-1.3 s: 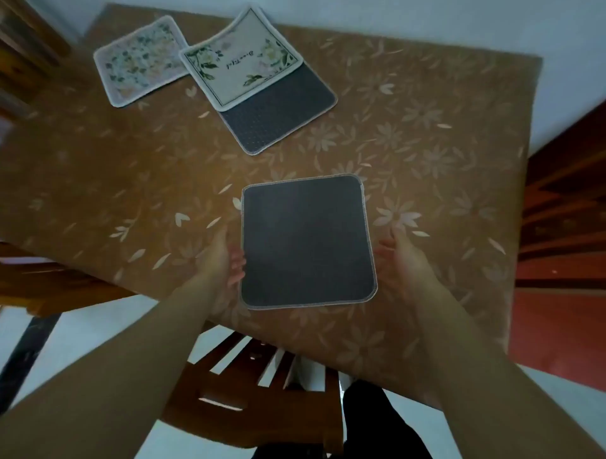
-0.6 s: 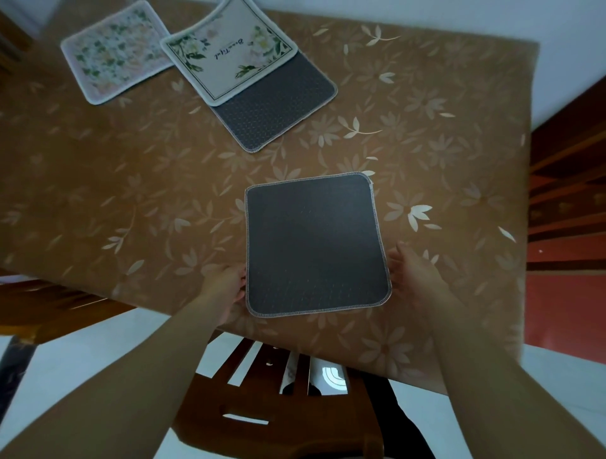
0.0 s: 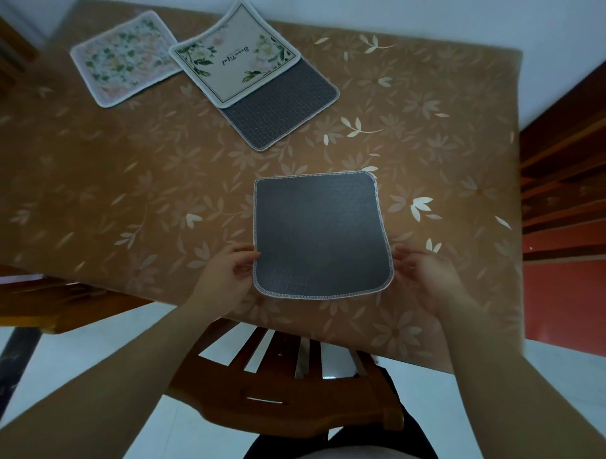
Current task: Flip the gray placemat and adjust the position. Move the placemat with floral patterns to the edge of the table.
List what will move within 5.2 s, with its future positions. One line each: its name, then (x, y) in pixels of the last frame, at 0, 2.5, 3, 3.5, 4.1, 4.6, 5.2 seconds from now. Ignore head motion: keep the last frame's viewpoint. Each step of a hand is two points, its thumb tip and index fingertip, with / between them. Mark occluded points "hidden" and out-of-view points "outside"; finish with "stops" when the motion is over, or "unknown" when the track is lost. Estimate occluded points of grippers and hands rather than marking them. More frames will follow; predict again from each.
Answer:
green and yellow floral placemat with gray back: (321, 235) (301, 272) (306, 262) (313, 246) (315, 247) (316, 248) (312, 244)
left hand: (257, 276)/(263, 257) (211, 238)/(225, 263) (221, 221)/(251, 251) (233, 215)/(255, 242) (230, 220)/(240, 241) (216, 222)/(241, 246) outside
right hand: (399, 264)/(392, 253) (407, 248)/(387, 274) (387, 243)/(362, 267) (396, 241)/(371, 259) (397, 242)/(371, 263) (389, 243)/(371, 252) (101, 240)/(101, 240)

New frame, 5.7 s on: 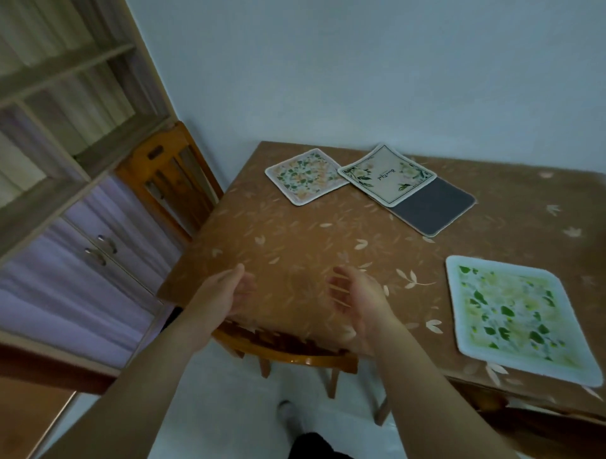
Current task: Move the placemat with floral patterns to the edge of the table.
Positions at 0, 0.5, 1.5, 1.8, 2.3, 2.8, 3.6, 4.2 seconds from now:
pink floral placemat: (307, 176) (307, 176) (303, 175) (298, 189) (291, 248) (296, 254) (295, 275) (296, 278)
left hand: (240, 263)/(256, 277) (237, 205)/(242, 213) (295, 193)/(297, 198) (285, 211)/(287, 215) (252, 210)/(253, 215) (253, 227)/(250, 245) (248, 236)/(252, 249) (251, 244)/(257, 258)
right hand: (342, 268)/(334, 270) (297, 220)/(291, 221) (275, 241)/(275, 242) (273, 237)/(274, 239) (301, 268)/(298, 268) (329, 280)/(320, 283) (339, 276)/(327, 292) (343, 271)/(332, 281)

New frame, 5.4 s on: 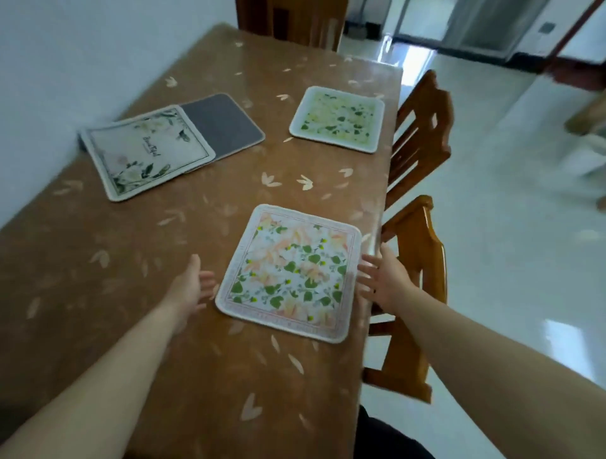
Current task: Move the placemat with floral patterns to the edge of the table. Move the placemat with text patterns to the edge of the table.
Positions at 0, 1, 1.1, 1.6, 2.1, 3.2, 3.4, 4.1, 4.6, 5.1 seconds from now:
white placemat with cursive text and roses: (148, 150) (148, 150) (148, 150) (148, 150) (148, 150) (148, 150) (154, 144) (161, 247) (155, 251) (108, 311)
left hand: (196, 255)/(217, 275) (190, 236)/(214, 260) (175, 218)/(205, 240) (173, 344)/(193, 358) (77, 308)/(108, 320) (90, 198)/(103, 211) (113, 186)/(116, 191) (146, 300)/(156, 312) (82, 246)/(98, 263) (17, 279)/(32, 301)
right hand: (378, 243)/(356, 259) (365, 269)/(344, 279) (348, 248)/(324, 257) (242, 298)/(230, 307) (162, 316)/(152, 323) (168, 212)/(161, 217) (177, 207)/(166, 209) (226, 237)/(227, 242) (212, 267)/(205, 273) (186, 305)/(179, 316)

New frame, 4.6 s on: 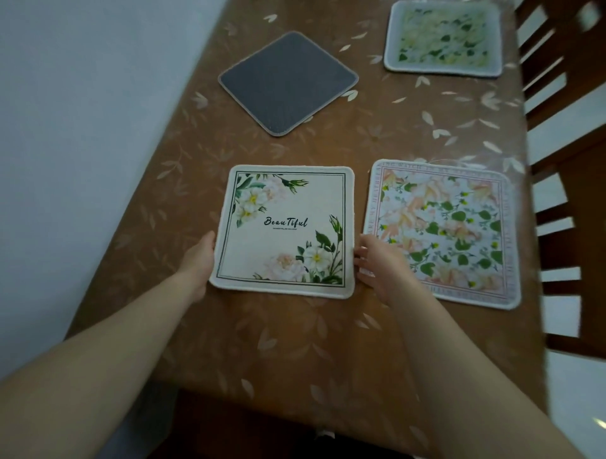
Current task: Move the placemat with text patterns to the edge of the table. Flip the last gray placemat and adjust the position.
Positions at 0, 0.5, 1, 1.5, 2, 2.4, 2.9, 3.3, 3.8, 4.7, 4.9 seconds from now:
white placemat with cursive text and roses: (287, 228) (260, 294) (250, 305) (242, 296) (232, 295) (230, 297) (225, 294) (229, 292) (224, 289) stops
left hand: (215, 231)/(230, 246) (168, 272)/(178, 290) (162, 273)/(182, 294) (130, 275)/(163, 286) (121, 260)/(164, 278) (128, 262)/(164, 284) (125, 263)/(159, 279) (132, 264)/(164, 273) (144, 195)/(181, 215) unknown
right hand: (358, 239)/(351, 246) (338, 283)/(330, 294) (324, 313)/(315, 321) (310, 310)/(304, 320) (292, 318)/(286, 323) (294, 312)/(283, 321) (284, 310)/(280, 312) (290, 304)/(283, 305) (320, 221)/(305, 230) unknown

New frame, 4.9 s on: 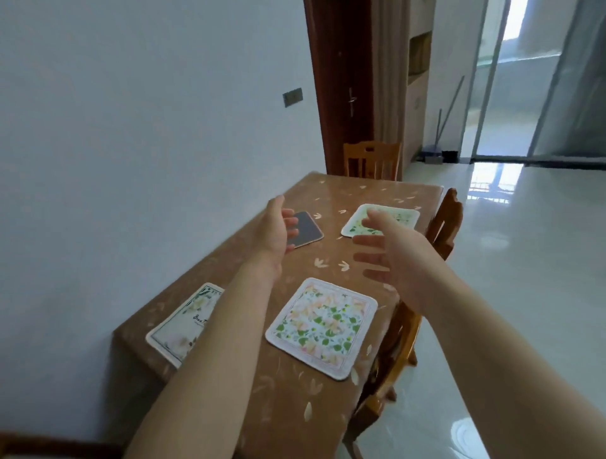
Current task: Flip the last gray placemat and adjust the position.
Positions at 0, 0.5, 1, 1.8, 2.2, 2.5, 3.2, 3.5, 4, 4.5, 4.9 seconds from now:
wildflower BEAUTIFUL placemat with gray back: (305, 230) (305, 230) (305, 230) (305, 230) (305, 230) (305, 230) (305, 230) (305, 230) (305, 230) (289, 227) (298, 215)
left hand: (279, 197)/(297, 215) (332, 197)/(343, 205) (396, 171)/(401, 180) (424, 128)/(430, 133) (415, 114)/(420, 118) (430, 112)/(430, 116) (404, 128)/(400, 133) (385, 150)/(381, 154) (329, 199)/(327, 206) (322, 216)/(321, 220) (326, 210)/(325, 214)
right hand: (366, 210)/(358, 226) (394, 178)/(389, 190) (455, 153)/(445, 165) (460, 110)/(455, 119) (438, 104)/(436, 110) (429, 100)/(429, 105) (391, 121)/(393, 127) (367, 144)/(369, 152) (314, 188)/(316, 195) (300, 210)/(302, 212) (309, 200)/(311, 200)

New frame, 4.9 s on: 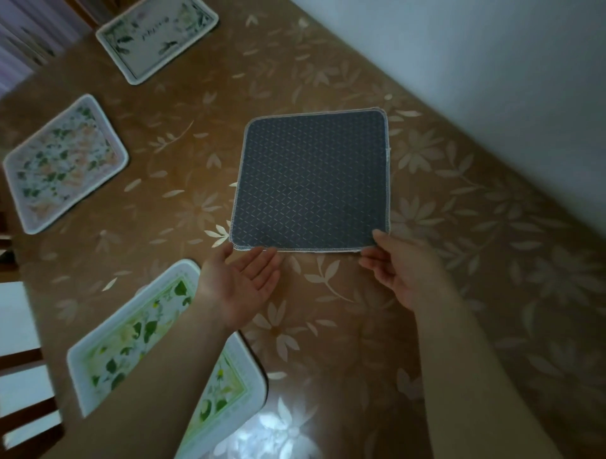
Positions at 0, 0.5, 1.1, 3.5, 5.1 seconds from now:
wildflower BEAUTIFUL placemat with gray back: (313, 182) (315, 159) (366, 415) (414, 377) (413, 389)
left hand: (238, 245)/(266, 252) (181, 303)/(236, 297) outside (347, 353)/(334, 412) (346, 327)/(338, 348)
right hand: (373, 234)/(371, 239) (375, 333)/(383, 263) outside outside/(548, 420) outside

